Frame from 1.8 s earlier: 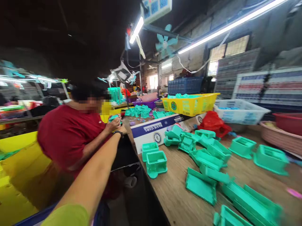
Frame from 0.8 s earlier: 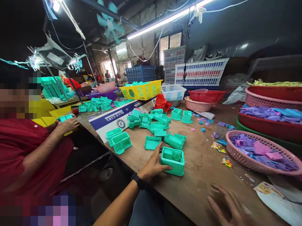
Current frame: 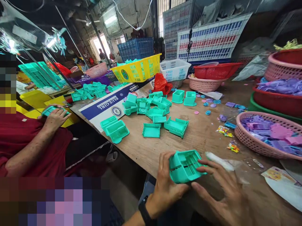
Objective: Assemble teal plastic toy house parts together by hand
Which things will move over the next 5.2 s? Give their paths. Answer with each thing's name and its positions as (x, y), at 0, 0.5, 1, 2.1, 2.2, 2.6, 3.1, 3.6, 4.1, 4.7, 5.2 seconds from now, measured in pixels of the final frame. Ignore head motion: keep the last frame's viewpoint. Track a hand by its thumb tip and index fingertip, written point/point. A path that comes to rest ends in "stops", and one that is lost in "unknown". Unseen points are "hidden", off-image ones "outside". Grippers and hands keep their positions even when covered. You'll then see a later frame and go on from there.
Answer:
teal plastic toy house body: (186, 166) (196, 175) (199, 178) (194, 173) (196, 176) (198, 180) (198, 180) (196, 178) (199, 180) stops
left hand: (189, 182)/(179, 157) (195, 198)/(188, 165) (196, 201)/(189, 163) (188, 162)/(178, 148) (187, 162)/(177, 148) (186, 162)/(177, 149) (184, 159)/(174, 147) (184, 158)/(173, 146) (189, 158)/(175, 146) (192, 162)/(177, 144) (190, 161)/(176, 143)
right hand: (192, 181)/(196, 168) (193, 190)/(187, 185) (194, 194)/(195, 167) (202, 159)/(191, 148) (203, 159)/(189, 148) (202, 158)/(187, 149) (202, 157)/(188, 151) (200, 155)/(188, 151) (204, 156)/(190, 151) (209, 160)/(192, 153) (207, 162)/(193, 152)

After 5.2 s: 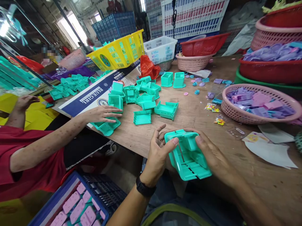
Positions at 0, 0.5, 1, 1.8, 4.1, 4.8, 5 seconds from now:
teal plastic toy house body: (187, 154) (185, 154) (186, 152) (185, 149) (179, 150) (182, 153) (185, 152)
left hand: (178, 138)/(166, 125) (175, 137)/(165, 125) (177, 134)/(166, 126) (181, 131)/(167, 125) (181, 133)/(173, 126) (194, 155)/(166, 118) (198, 156)/(167, 118)
right hand: (194, 136)/(182, 130) (190, 135)/(179, 131) (192, 132)/(178, 130) (190, 129)/(180, 130) unknown

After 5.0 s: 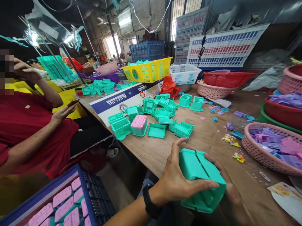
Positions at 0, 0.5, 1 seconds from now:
right hand: (220, 177)/(200, 154) (222, 177)/(201, 154) (228, 181)/(204, 159)

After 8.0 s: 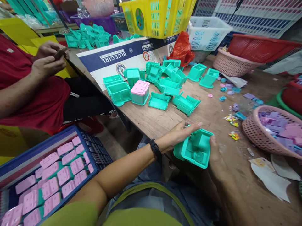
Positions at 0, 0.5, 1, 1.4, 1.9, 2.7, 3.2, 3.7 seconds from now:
left hand: (206, 124)/(196, 128) (196, 120)/(193, 126) (185, 167)/(192, 128) (186, 162)/(193, 130) (183, 162)/(192, 131) (188, 160)/(194, 129) (187, 162)/(191, 129) (187, 163)/(194, 131)

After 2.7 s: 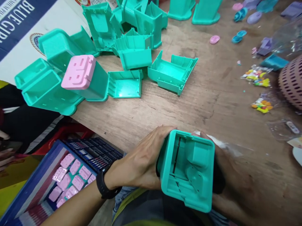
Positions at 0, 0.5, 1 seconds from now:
left hand: (183, 187)/(186, 131) (183, 190)/(183, 130) (183, 195)/(187, 134)

